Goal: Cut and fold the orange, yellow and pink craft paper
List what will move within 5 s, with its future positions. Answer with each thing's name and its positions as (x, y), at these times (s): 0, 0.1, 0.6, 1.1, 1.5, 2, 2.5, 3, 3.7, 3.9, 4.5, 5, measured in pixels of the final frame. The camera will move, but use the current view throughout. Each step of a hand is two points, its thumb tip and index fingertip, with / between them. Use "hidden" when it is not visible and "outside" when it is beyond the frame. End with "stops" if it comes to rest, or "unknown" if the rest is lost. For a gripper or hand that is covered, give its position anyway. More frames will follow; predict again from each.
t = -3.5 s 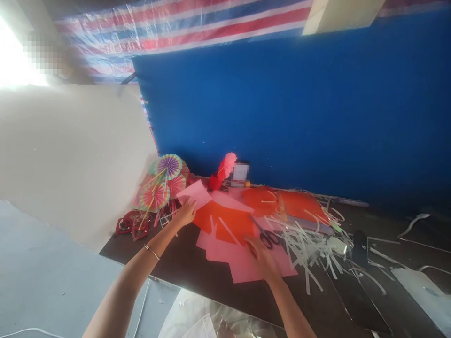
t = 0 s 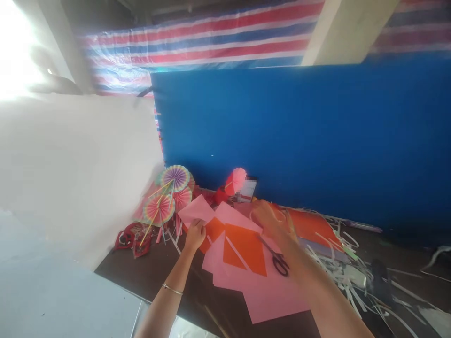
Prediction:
roll of double-sided tape: (256, 215) (262, 211) (263, 218) (250, 247) (252, 249) (255, 256) (254, 264) (261, 270) (283, 289) (278, 289) (259, 264) (257, 265)
narrow pink paper strip: (237, 253) (237, 253) (237, 253) (237, 253) hidden hidden hidden hidden (234, 251) (240, 252) (246, 247) (247, 249)
left hand: (202, 226)/(208, 224) (202, 226)/(208, 224) (227, 236)/(227, 224) (241, 253)/(242, 251) (245, 262)/(246, 256) (244, 256)/(238, 261) (241, 258)/(238, 265) (241, 257)/(240, 254) (228, 237)/(226, 238) (231, 234)/(230, 235) (247, 247)/(244, 244) (252, 248)/(247, 247)
right hand: (257, 199)/(256, 204) (263, 199)/(263, 203) (274, 224)/(272, 228) (268, 252)/(267, 249) (266, 261)/(265, 252) (268, 266)/(271, 264) (268, 268)/(261, 263) (273, 271)/(272, 267) (292, 286)/(288, 276) (282, 278)/(278, 275) (253, 251)/(253, 243) (254, 248)/(256, 244)

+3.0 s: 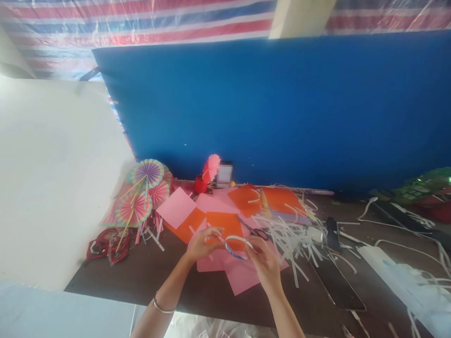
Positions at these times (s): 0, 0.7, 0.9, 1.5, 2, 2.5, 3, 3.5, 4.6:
roll of double-sided tape: (238, 247) (257, 260) (253, 261) (234, 243) (232, 245) (232, 245) (232, 242) (232, 242) (226, 240)
left hand: (221, 239)/(220, 236) (209, 223)/(207, 225) (211, 220)/(209, 221) (223, 229)/(221, 227) (226, 230)/(223, 230) (226, 234)/(222, 230) (217, 224)/(211, 219) (215, 221)/(207, 213) (218, 227)/(218, 222)
right hand: (248, 246)/(247, 243) (264, 255)/(261, 247) (255, 251)/(252, 248) (228, 233)/(229, 225) (228, 229)/(231, 225) (227, 230)/(230, 226) (226, 237)/(222, 232) (234, 240)/(220, 229) (226, 235)/(218, 230)

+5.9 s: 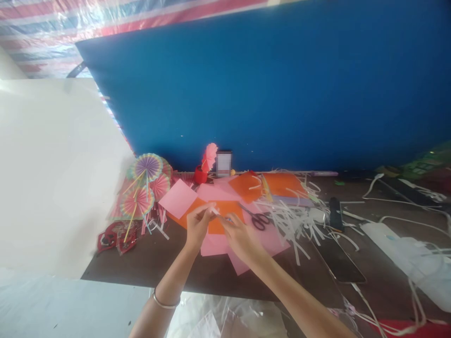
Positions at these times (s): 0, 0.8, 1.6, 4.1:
roll of double-sided tape: (225, 223) (224, 225) (225, 226) (236, 221)
narrow pink paper strip: (216, 212) (216, 212) (215, 211) (228, 205)
left hand: (211, 208)/(214, 204) (213, 210)/(213, 203) (219, 219)/(211, 201) (232, 213)/(225, 193)
right hand: (229, 227)/(216, 216) (225, 222)/(214, 215) (224, 224)/(215, 215) (240, 221)/(228, 212)

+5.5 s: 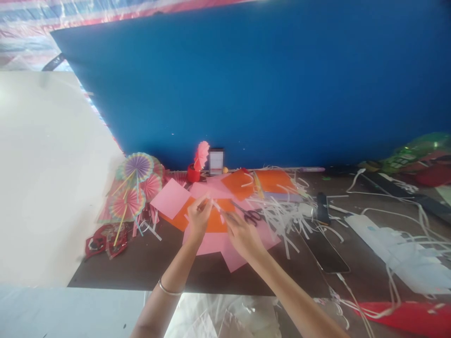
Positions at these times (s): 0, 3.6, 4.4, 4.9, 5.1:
narrow pink paper strip: (216, 205) (207, 201) stops
left hand: (212, 200)/(211, 195) (211, 198)/(190, 183) (217, 209)/(191, 184) stops

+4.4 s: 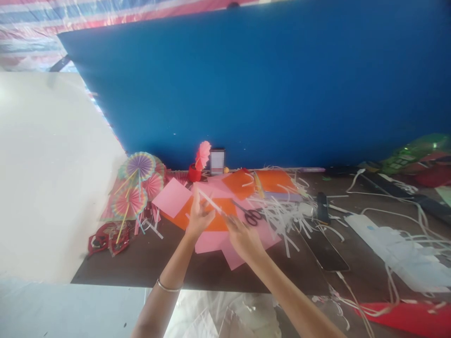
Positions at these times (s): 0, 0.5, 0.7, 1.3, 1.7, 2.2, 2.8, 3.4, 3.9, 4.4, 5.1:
roll of double-sided tape: (228, 222) (229, 222) (228, 222) (228, 222) (228, 223) (230, 223) (234, 236) (239, 249) (240, 254) (245, 258) (245, 259)
narrow pink paper strip: (209, 200) (210, 201) (209, 201) (209, 201) (209, 202) (204, 199) (208, 202) (218, 219) (222, 225) (227, 232) (226, 236)
left hand: (219, 208)/(193, 183) (219, 208)/(193, 182) (220, 208)/(193, 182) (219, 209)/(193, 183) (216, 201)/(193, 183) (210, 198)/(186, 184) (191, 193)/(197, 192) (210, 217)/(205, 218) (216, 229)/(219, 223) (233, 233)/(226, 242) (230, 240)/(225, 247)
right hand: (237, 226)/(220, 212) (236, 225)/(221, 214) (235, 226)/(220, 213) (234, 226)/(219, 213) (235, 226)/(219, 213) (236, 226)/(221, 214) (231, 217)/(225, 216) (232, 223)/(233, 226) (231, 228)/(232, 231) (231, 232)/(232, 236) (230, 240)/(229, 241)

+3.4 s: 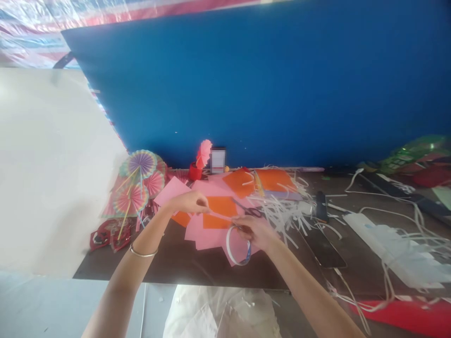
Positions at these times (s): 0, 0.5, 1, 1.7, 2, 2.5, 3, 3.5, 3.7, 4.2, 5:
roll of double-sided tape: (239, 245) (241, 249) (245, 253) (246, 255) (247, 251) (256, 248) (251, 224) (247, 222) stops
narrow pink paper strip: (219, 216) (222, 222) (227, 228) (226, 233) (226, 229) (225, 225) (228, 218) (234, 218) (234, 217) (234, 213) (231, 214)
left hand: (211, 214)/(206, 215) (217, 225)/(219, 220) (234, 229)/(226, 238) (231, 236)/(225, 244) (223, 236)/(220, 241) (210, 224)/(211, 232) (228, 215)/(232, 209) (242, 224)/(236, 226) (240, 220)/(234, 223) (237, 216)/(239, 215) (234, 216)/(237, 220)
right hand: (233, 220)/(234, 223) (232, 225)/(233, 228) (232, 228)/(233, 232) (230, 236)/(230, 238) (232, 233)/(233, 236) (242, 227)/(243, 231) (247, 220)/(237, 219) (244, 223)/(237, 217) (244, 219)/(238, 217) (244, 218)/(238, 219) (240, 217)/(236, 219)

